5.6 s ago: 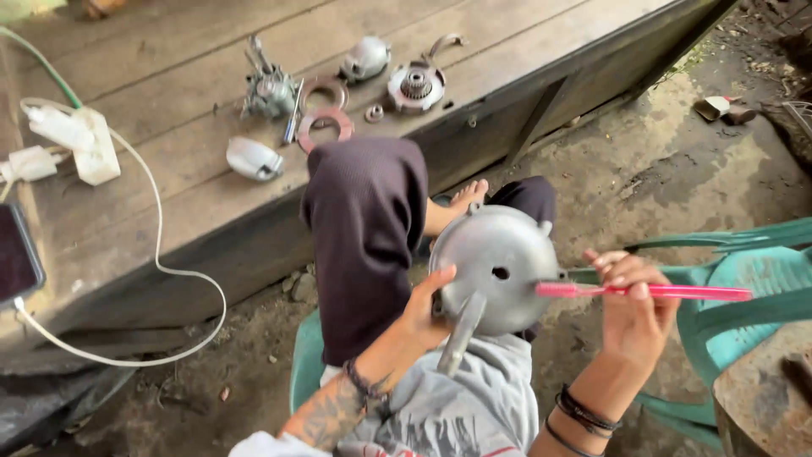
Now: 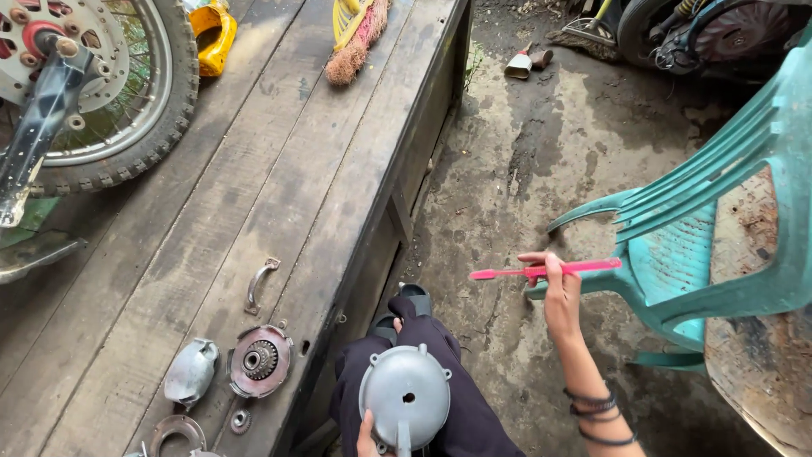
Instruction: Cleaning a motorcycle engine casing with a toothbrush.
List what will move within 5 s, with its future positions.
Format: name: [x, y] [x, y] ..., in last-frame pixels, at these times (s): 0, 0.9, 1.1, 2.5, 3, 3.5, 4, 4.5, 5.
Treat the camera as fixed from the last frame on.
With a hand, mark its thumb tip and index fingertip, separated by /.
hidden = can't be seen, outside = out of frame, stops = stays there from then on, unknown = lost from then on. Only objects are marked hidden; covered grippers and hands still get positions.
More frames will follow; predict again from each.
round silver engine casing cover: [405, 396] [440, 439] [439, 442] outside outside outside outside outside outside
pink toothbrush: [546, 269] [556, 427] outside outside outside outside outside outside outside
left hand: [366, 409]/[383, 408] outside/[416, 425] outside/[410, 425] outside outside outside outside outside outside/[519, 445]
right hand: [552, 255]/[520, 258] [553, 419]/[540, 417] outside/[510, 453] outside outside outside outside outside outside

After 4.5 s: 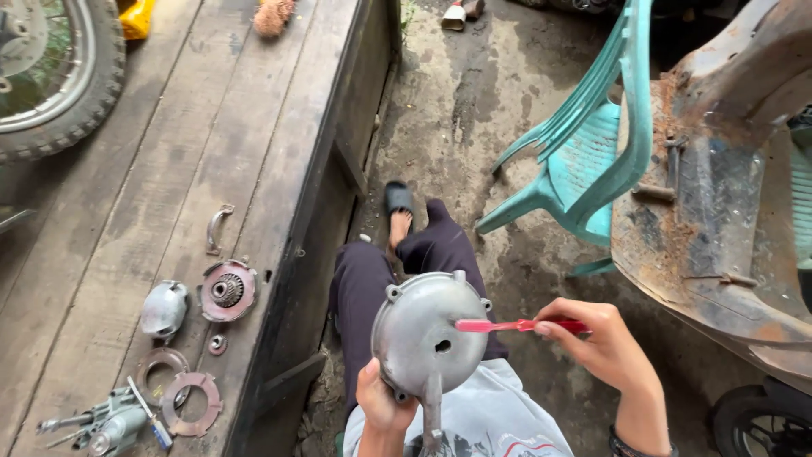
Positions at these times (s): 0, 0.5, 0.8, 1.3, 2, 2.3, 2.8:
round silver engine casing cover: [430, 334] [472, 320] [495, 342] [488, 341] [442, 299] stops
pink toothbrush: [523, 325] [560, 363] [577, 389] [552, 405] [492, 332] [517, 317] [481, 341]
left hand: [373, 360]/[403, 333] [411, 319]/[447, 303] [439, 335]/[471, 325] [434, 333]/[470, 319] [393, 299]/[415, 292] [401, 298]/[421, 291] [393, 288]/[420, 282]
right hand: [537, 329]/[538, 330] [572, 369]/[571, 378] [590, 398]/[585, 410] [567, 387]/[549, 386] [504, 339]/[504, 348] [529, 326]/[513, 339] [498, 340]/[490, 354]

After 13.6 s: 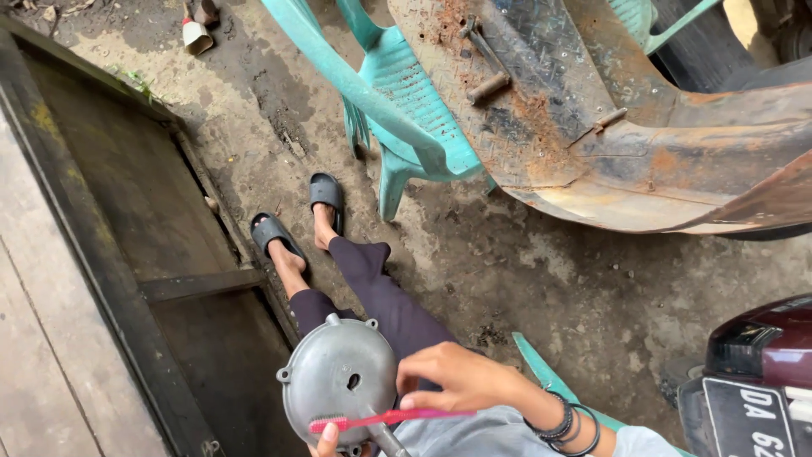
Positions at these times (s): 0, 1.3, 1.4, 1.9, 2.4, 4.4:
round silver engine casing cover: [341, 381] [340, 409] [339, 408] [348, 404] [357, 402] [466, 378]
pink toothbrush: [392, 416] [403, 395] [394, 433] [407, 398] [407, 392] [555, 330]
left hand: [334, 427]/[312, 404] outside/[309, 437] outside/[307, 432] outside/[318, 432] outside/[325, 426] [451, 392]/[429, 365]
right hand: [400, 408]/[406, 396] [421, 400]/[398, 391] [422, 424]/[397, 422] [427, 401]/[408, 392] [425, 395]/[405, 390] [547, 305]/[541, 305]

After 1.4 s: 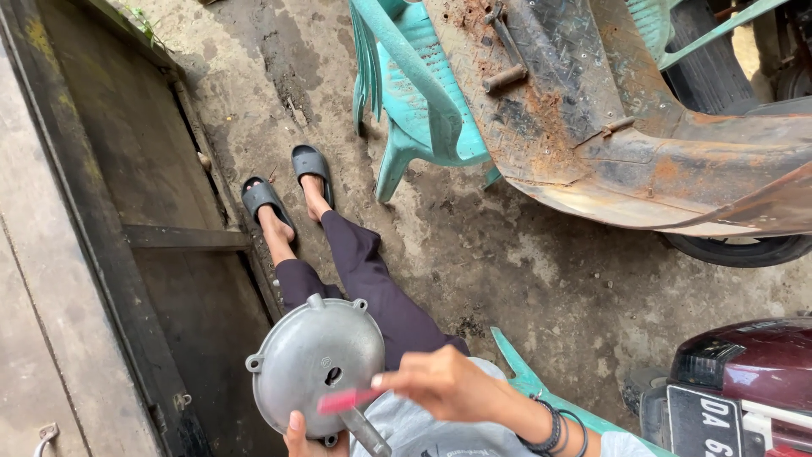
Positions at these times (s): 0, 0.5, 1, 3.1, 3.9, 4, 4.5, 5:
round silver engine casing cover: [318, 367] [327, 366] [335, 365] [447, 352] [427, 342] [435, 346] [383, 409] outside
pink toothbrush: [374, 391] [391, 359] [392, 352] [544, 307] [539, 309] [546, 303] [425, 363] outside
left hand: [299, 418]/[283, 388] [303, 418]/[292, 391] [310, 417]/[300, 386] [432, 362]/[412, 337] [410, 371]/[396, 348] [418, 376]/[400, 344] outside/[347, 422] outside
right hand: [402, 386]/[378, 380] [410, 364]/[393, 352] [409, 357]/[391, 349] [539, 283]/[533, 282] [538, 282]/[528, 288] [545, 278]/[534, 284] [402, 343]/[399, 354] outside

